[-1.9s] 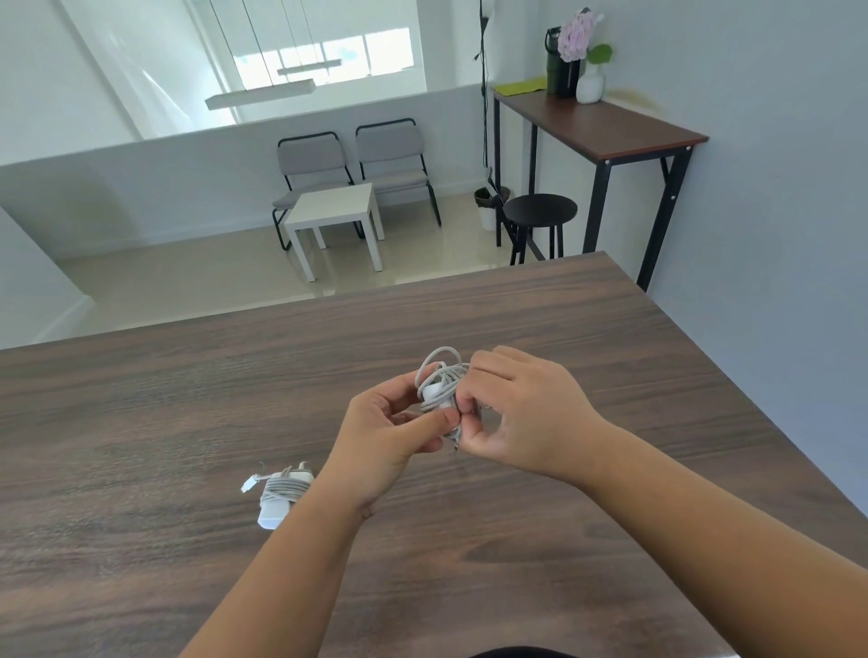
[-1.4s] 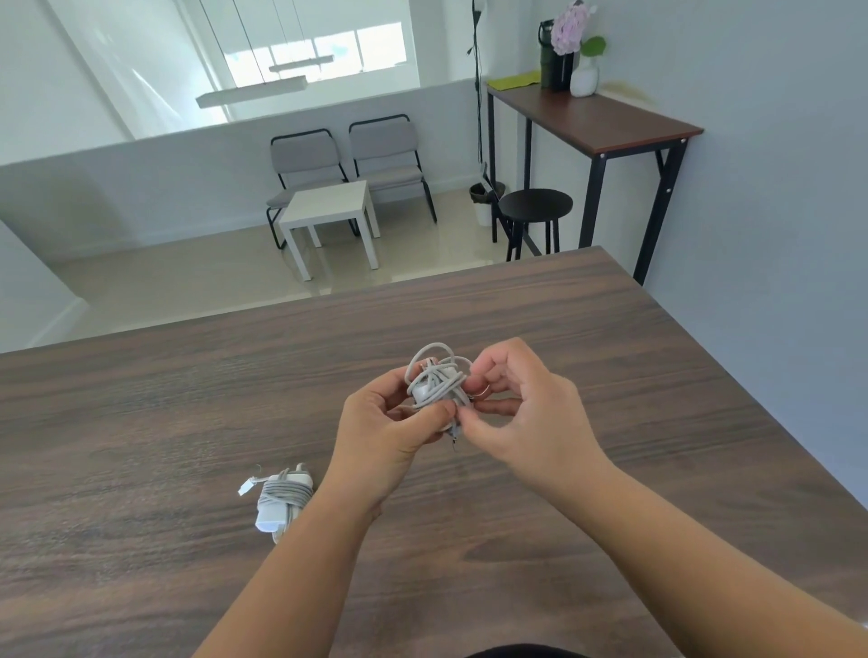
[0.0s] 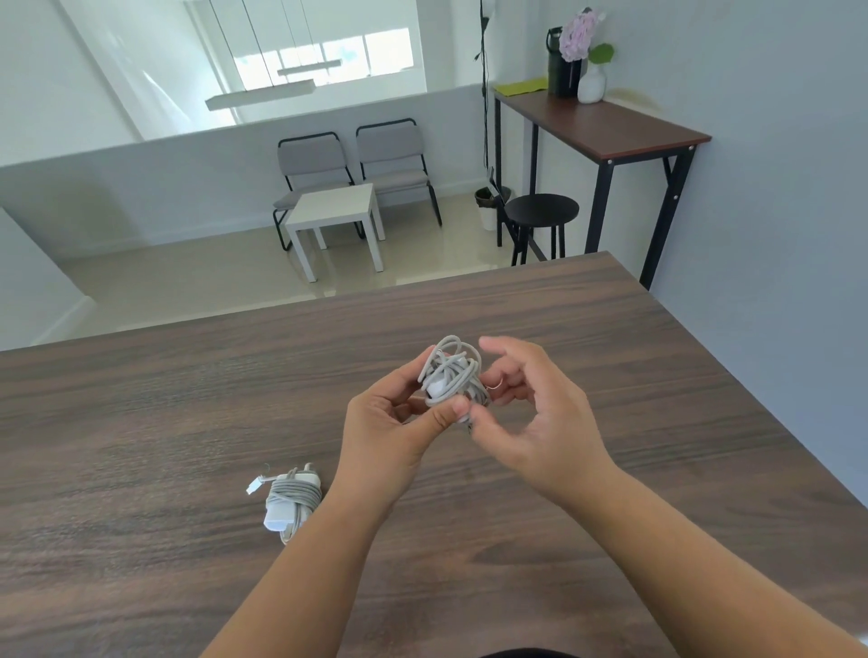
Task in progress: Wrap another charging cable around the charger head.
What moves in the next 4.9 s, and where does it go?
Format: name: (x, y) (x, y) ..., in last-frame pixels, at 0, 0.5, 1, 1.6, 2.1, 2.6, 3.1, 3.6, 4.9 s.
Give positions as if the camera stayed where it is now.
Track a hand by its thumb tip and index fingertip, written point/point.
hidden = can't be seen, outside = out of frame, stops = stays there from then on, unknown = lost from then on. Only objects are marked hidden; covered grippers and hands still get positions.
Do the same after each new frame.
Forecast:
white charger with wrapped cable: (452, 376) (458, 374) (466, 372) (462, 368) (471, 374) (468, 372) (464, 369) (463, 379) (479, 391)
left hand: (471, 408)/(445, 353) (460, 397)/(453, 350) (442, 371)/(469, 362) (440, 372)/(461, 353) (452, 377)/(463, 355) (450, 389)/(457, 353) (467, 395)/(450, 344) (453, 385)/(468, 357) (479, 416)/(472, 361)
right hand: (466, 409)/(479, 339) (465, 409)/(469, 344) (474, 398)/(484, 354) (483, 392)/(503, 326) (509, 374)/(504, 365) (502, 377)/(519, 381) (505, 387)/(529, 360) (496, 397)/(518, 381) (499, 417)/(494, 370)

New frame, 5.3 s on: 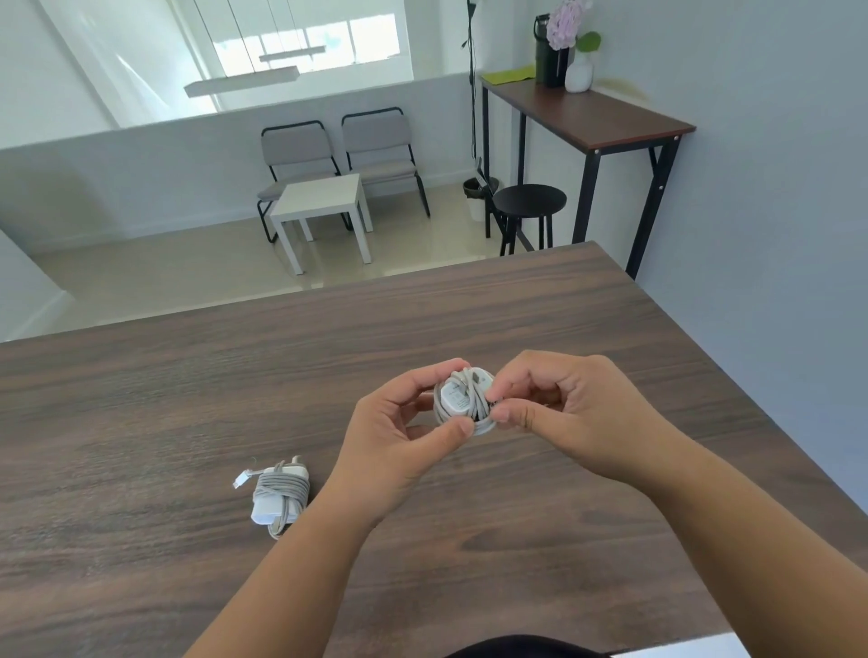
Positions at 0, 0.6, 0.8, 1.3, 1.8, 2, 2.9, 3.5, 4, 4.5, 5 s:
white charger with wrapped cable: (465, 399) (464, 423) (469, 423) (466, 435) (459, 395) (462, 387) (471, 398) (481, 406) (483, 403) (487, 430) (485, 448)
left hand: (474, 423)/(466, 366) (477, 437)/(471, 392) (482, 429)/(477, 398) (469, 428)/(476, 408) (439, 385)/(465, 368) (442, 373)/(460, 358) (449, 382)/(488, 379) (468, 384)/(494, 377) (476, 395)/(486, 371) (487, 425)/(493, 397) (491, 442)/(496, 412)
right hand: (494, 410)/(491, 401) (488, 420)/(490, 421) (492, 417)/(496, 420) (495, 432)/(482, 418) (483, 432)/(475, 365) (478, 430)/(476, 361) (490, 430)/(483, 368) (495, 433)/(492, 384) (499, 423)/(501, 384) (524, 432)/(498, 403) (512, 450)/(511, 444)

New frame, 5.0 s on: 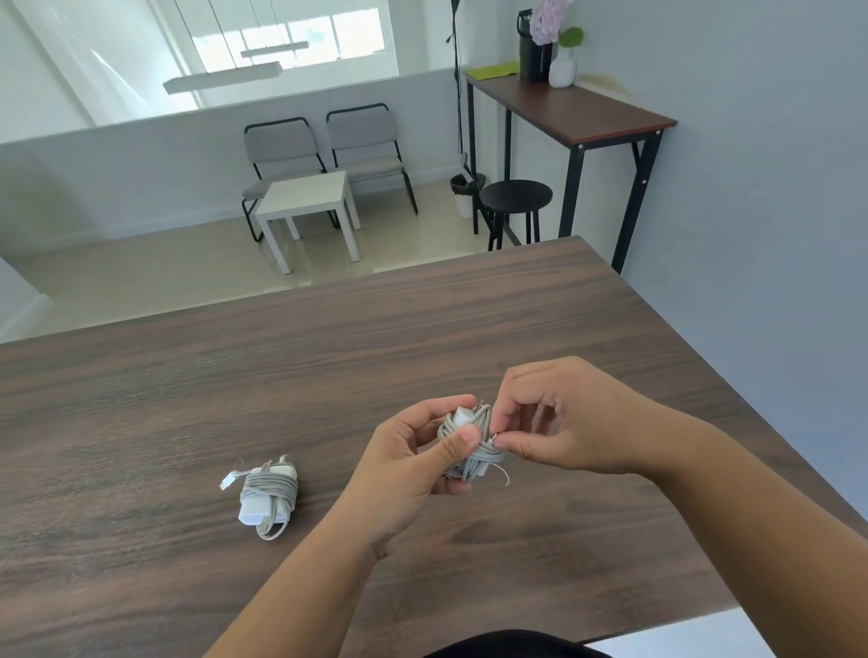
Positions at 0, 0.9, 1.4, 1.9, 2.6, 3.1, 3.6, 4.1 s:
white charger with wrapped cable: (471, 441) (445, 418) (449, 425) (458, 426) (451, 416) (431, 390) (394, 422) (314, 486)
left hand: (476, 435)/(482, 405) (456, 450)/(463, 400) (463, 426)/(465, 392) (464, 417)/(467, 386) (466, 430)/(464, 382) (455, 406)/(418, 355) (425, 461)/(383, 388) (328, 506)/(291, 457)
right hand: (497, 442)/(496, 436) (474, 435)/(477, 431) (476, 418)/(481, 414) (479, 422)/(478, 417) (474, 418)/(481, 412) (477, 376)/(461, 379) (407, 417)/(398, 393) (328, 476)/(319, 457)

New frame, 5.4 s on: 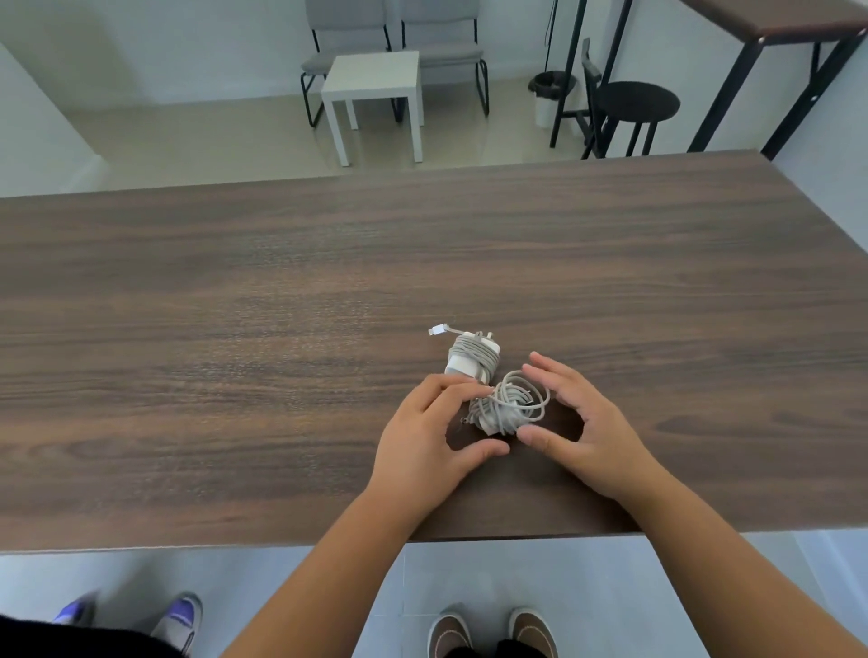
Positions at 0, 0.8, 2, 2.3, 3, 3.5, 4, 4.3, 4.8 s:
white charger with wrapped cable: (505, 406) (504, 407) (496, 408) (494, 417) (497, 421) (499, 425) (503, 423) (515, 421) (524, 425)
left hand: (509, 442)/(491, 387) (513, 418)/(515, 377) (516, 431)/(494, 378) (515, 443)/(499, 387) (519, 449)/(506, 396) (520, 453)/(509, 398) (517, 457)/(498, 398) (524, 416)/(500, 390) (527, 414)/(520, 386)
right hand: (520, 430)/(520, 370) (526, 428)/(520, 397) (517, 420)/(511, 381) (519, 406)/(511, 390) (520, 403)/(508, 390) (519, 403)/(516, 390) (525, 404)/(498, 402) (537, 400)/(506, 395) (544, 408)/(524, 399)

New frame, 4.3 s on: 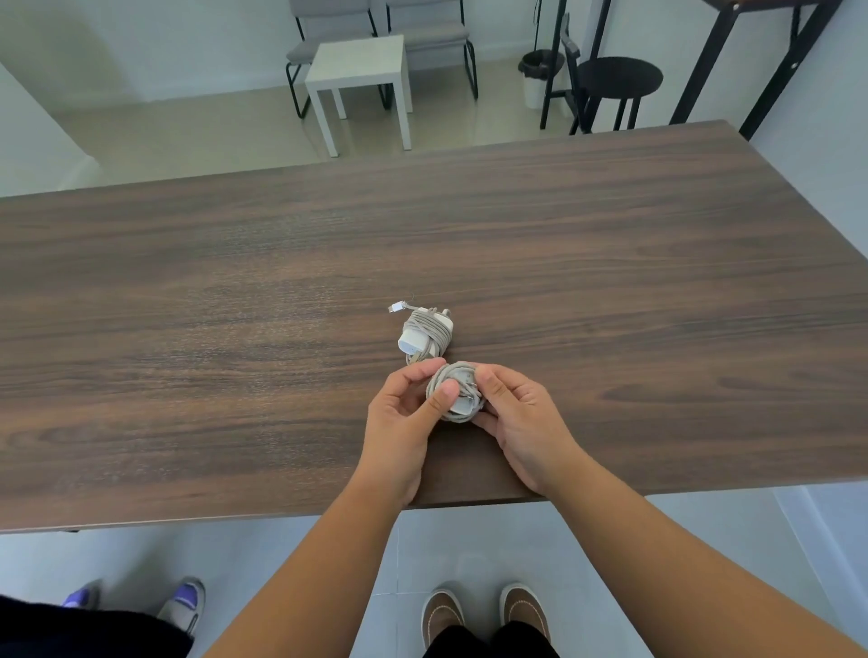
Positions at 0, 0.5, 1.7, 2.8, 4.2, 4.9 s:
white charger with wrapped cable: (457, 392) (465, 396) (469, 401) (469, 398) (494, 396) (459, 363)
left hand: (462, 387)/(446, 364) (467, 385)/(463, 359) (448, 380)/(472, 371) (480, 385)/(462, 361) (483, 410)/(487, 369) (461, 358)/(455, 335)
right hand: (478, 372)/(449, 368) (484, 379)/(464, 371) (475, 380)/(468, 374) (501, 385)/(486, 363) (500, 394)/(505, 382) (576, 402)/(545, 372)

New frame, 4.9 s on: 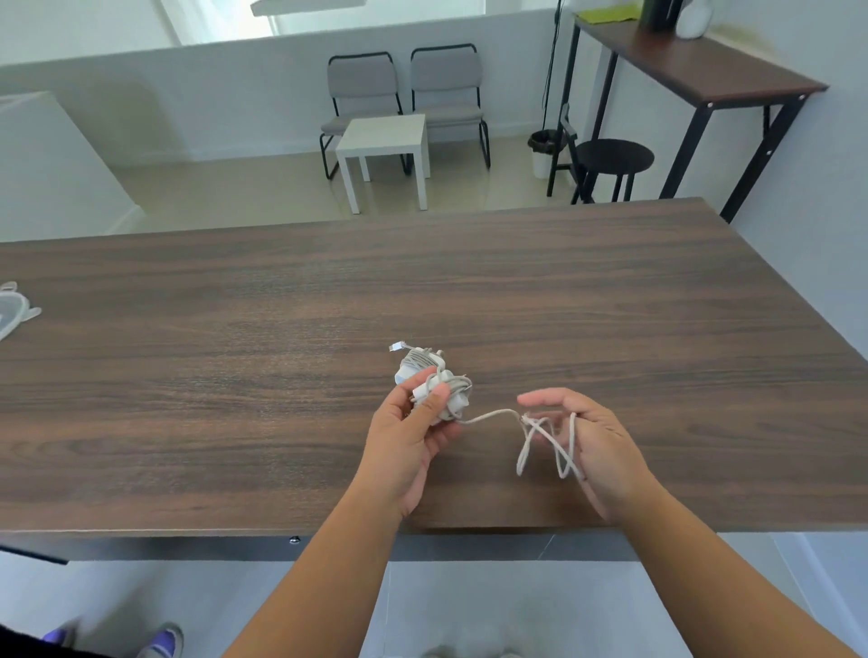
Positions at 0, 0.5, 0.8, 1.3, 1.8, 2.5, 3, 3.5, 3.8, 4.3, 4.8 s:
white charger with wrapped cable: (443, 395) (466, 348) (467, 356) (455, 333) (457, 334) (526, 386) (519, 346) (523, 369) (532, 381) (525, 391) (530, 385)
left hand: (445, 390)/(442, 370) (467, 345)/(456, 324) (442, 330)/(469, 337) (455, 333)/(449, 301) (471, 327)/(442, 321) (525, 384)/(525, 351) (504, 350)/(497, 313) (523, 380)/(513, 337) (536, 389)/(525, 339) (535, 404)/(520, 357) (538, 400)/(523, 356)
right hand: (547, 436)/(519, 406) (474, 380)/(462, 348) (490, 381)/(471, 378) (578, 400)/(562, 398) (488, 383)/(491, 394) (541, 331)/(548, 359) (535, 327)/(525, 350) (535, 359)/(551, 373) (532, 336)/(541, 371) (544, 381)/(554, 397) (535, 393)/(507, 389)

